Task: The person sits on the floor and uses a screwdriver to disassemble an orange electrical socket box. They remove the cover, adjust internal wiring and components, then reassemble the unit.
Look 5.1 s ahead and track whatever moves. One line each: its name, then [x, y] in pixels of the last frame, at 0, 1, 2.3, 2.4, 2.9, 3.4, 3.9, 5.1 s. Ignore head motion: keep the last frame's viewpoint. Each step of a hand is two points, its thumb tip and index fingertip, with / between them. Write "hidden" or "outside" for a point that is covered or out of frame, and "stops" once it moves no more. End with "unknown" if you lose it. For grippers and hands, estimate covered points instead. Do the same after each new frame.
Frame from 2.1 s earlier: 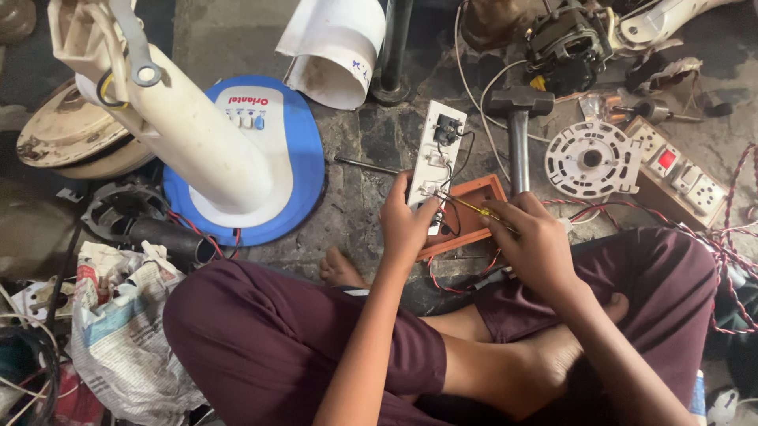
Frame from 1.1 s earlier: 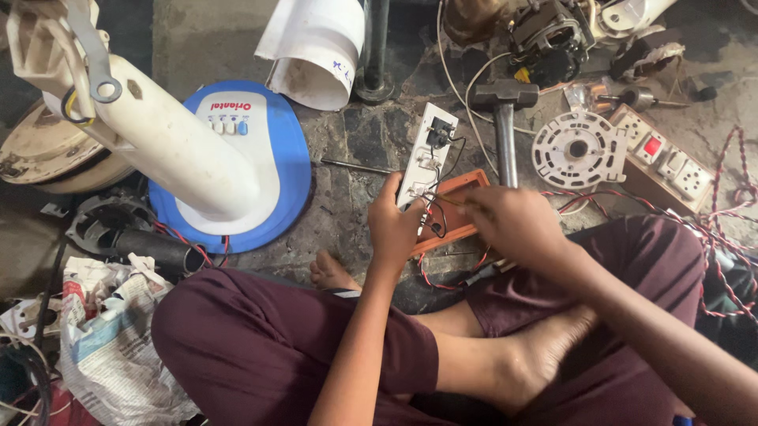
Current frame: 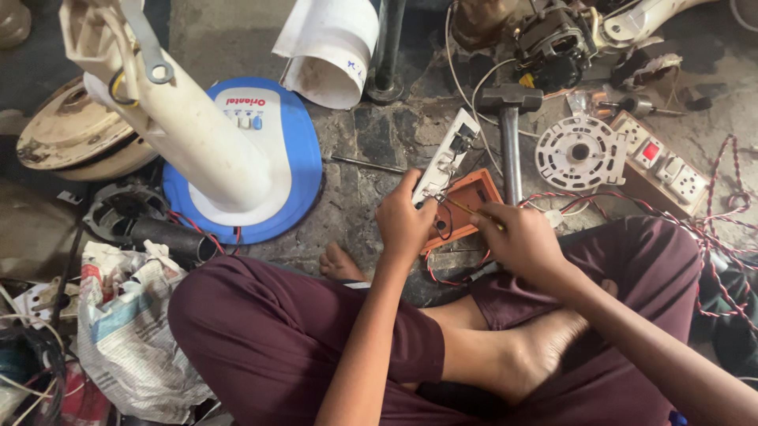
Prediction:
white switch and socket cover plate: [445, 160] [458, 159] [437, 197] [435, 197] [430, 203] [429, 200] [428, 202] [416, 103]
orange socket box: [462, 209] [462, 209] [462, 209] [462, 209] [448, 198] [442, 191] [435, 198] [424, 106]
yellow tester screwdriver: [475, 213] [527, 182] [491, 159] [492, 161] [474, 172] [470, 173] [470, 179] [464, 105]
left hand: [429, 196]/[422, 176] [428, 192]/[430, 171] [373, 210]/[370, 204] [372, 208]/[369, 203] [372, 217]/[362, 210] [402, 245]/[364, 205] [398, 239]/[370, 207] [385, 148]/[371, 100]
right hand: [476, 217]/[483, 208] [522, 167]/[507, 179] [484, 180]/[479, 183] [483, 182]/[480, 184] [471, 190]/[481, 175] [470, 187]/[476, 168] [468, 191]/[473, 174] [455, 111]/[466, 106]

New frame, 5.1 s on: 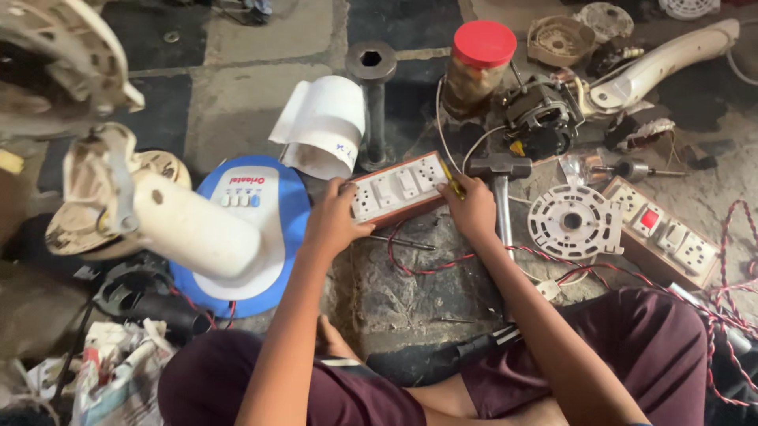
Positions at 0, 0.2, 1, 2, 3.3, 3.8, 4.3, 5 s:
yellow tester screwdriver: [451, 180] [466, 191] [469, 326] [469, 326] [469, 326] [469, 326] [469, 326] [486, 176]
white plug with red twisted cord: [548, 289] [548, 289] [588, 296] [709, 248] [693, 245] [692, 241] [709, 253] [709, 253]
left hand: [370, 229]/[355, 184] [370, 232]/[352, 188] [381, 260]/[362, 238] [321, 265]/[308, 263] [339, 247]/[324, 244] [338, 254]/[326, 254] [353, 250]/[341, 247] [368, 252]/[354, 252]
right hand: [441, 187]/[454, 180] [460, 199]/[469, 191] [619, 308]/[618, 288] [711, 256]/[708, 239] [569, 256]/[576, 240] [681, 249]/[675, 240] [564, 283]/[567, 278] [494, 183]/[502, 159]

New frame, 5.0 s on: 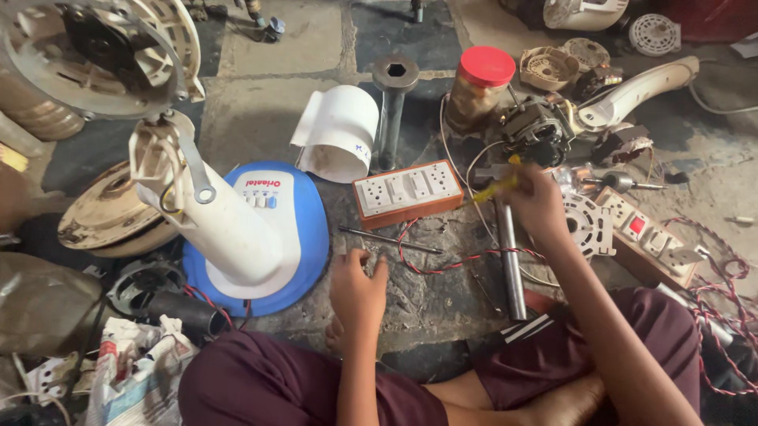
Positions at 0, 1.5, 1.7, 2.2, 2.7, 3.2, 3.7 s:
yellow tester screwdriver: [495, 188] [456, 155] [454, 157] [445, 156] stops
right hand: [499, 195]/[507, 174] [473, 147]/[482, 133] [469, 147]/[476, 134] [478, 155]/[461, 131] [468, 143]/[462, 135] [454, 143]/[459, 136] [457, 145]/[464, 140]

